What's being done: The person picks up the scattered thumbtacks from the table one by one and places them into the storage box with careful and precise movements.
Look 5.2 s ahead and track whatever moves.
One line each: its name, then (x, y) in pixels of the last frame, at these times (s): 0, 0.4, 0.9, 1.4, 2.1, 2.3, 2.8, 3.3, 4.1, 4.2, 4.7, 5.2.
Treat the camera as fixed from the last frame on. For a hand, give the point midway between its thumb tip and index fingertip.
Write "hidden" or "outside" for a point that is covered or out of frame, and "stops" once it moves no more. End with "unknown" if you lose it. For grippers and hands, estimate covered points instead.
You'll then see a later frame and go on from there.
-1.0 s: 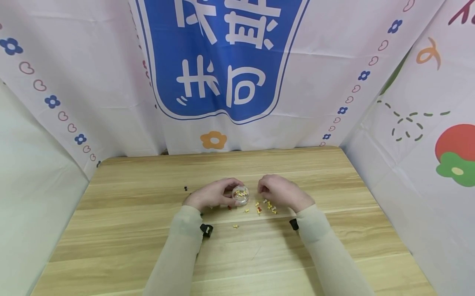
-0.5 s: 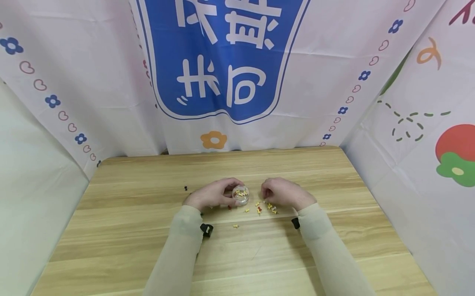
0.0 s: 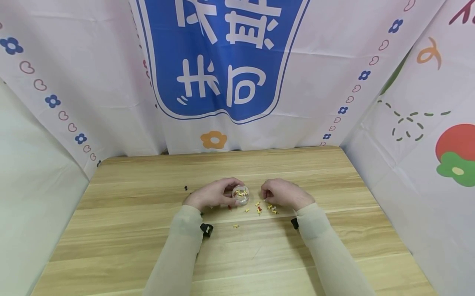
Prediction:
white thumbtack: (264, 200) (265, 200) (263, 197) (258, 192) hidden hidden hidden hidden hidden hidden hidden hidden
right hand: (259, 199) (259, 199) (258, 195) (253, 191) (243, 193) (241, 194) (239, 196) (240, 195) (258, 192) (260, 193) (265, 200) (265, 201)

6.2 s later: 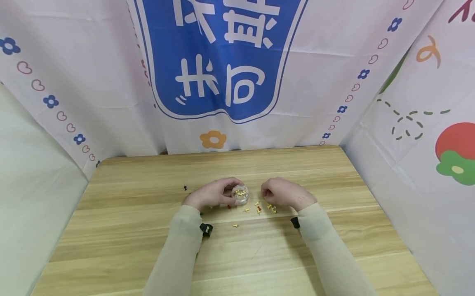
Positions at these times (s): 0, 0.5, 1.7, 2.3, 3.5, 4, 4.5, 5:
yellow thumbtack: (269, 206) (269, 206) (269, 206) (269, 206) (269, 206) (268, 205) (266, 203) (259, 197)
right hand: (260, 197) (254, 195) (240, 195) (242, 191) (262, 205) (262, 204) (262, 203) (255, 196)

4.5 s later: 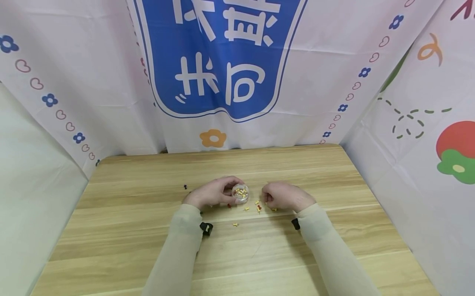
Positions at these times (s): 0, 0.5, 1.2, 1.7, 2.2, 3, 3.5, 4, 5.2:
right hand: (262, 202) (255, 195) (248, 189) (240, 192) (239, 193) (256, 193) (264, 200) (268, 203) unknown

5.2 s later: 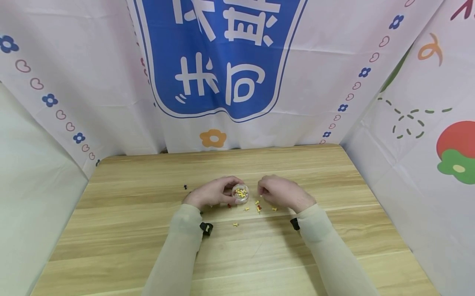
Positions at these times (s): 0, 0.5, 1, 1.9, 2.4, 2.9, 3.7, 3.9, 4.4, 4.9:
yellow thumbtack: (258, 202) (258, 202) (258, 202) (258, 202) (258, 202) (258, 202) (257, 202) (257, 202) (256, 199) (251, 192)

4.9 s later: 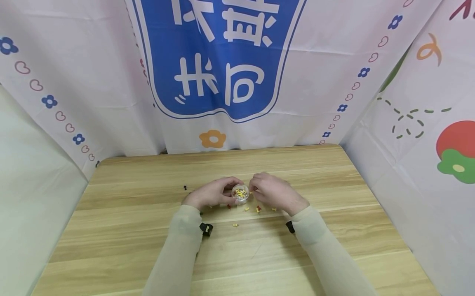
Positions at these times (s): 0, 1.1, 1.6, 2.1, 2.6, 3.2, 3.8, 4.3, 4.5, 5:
red thumbtack: (260, 208) (260, 208) (260, 208) (260, 208) (258, 206) (257, 203) (252, 196) hidden hidden hidden
right hand: (245, 193) (242, 195) (249, 198) (252, 207) (253, 205) (251, 201) (247, 195) (241, 191) stops

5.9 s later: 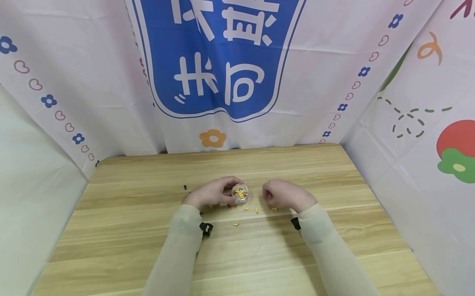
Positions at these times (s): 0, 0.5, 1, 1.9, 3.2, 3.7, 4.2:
yellow thumbtack: (274, 209) (272, 206) (271, 206) (257, 192) hidden hidden hidden
right hand: (262, 199) (268, 206) (270, 206) (252, 191) (233, 192) (237, 192) (248, 199)

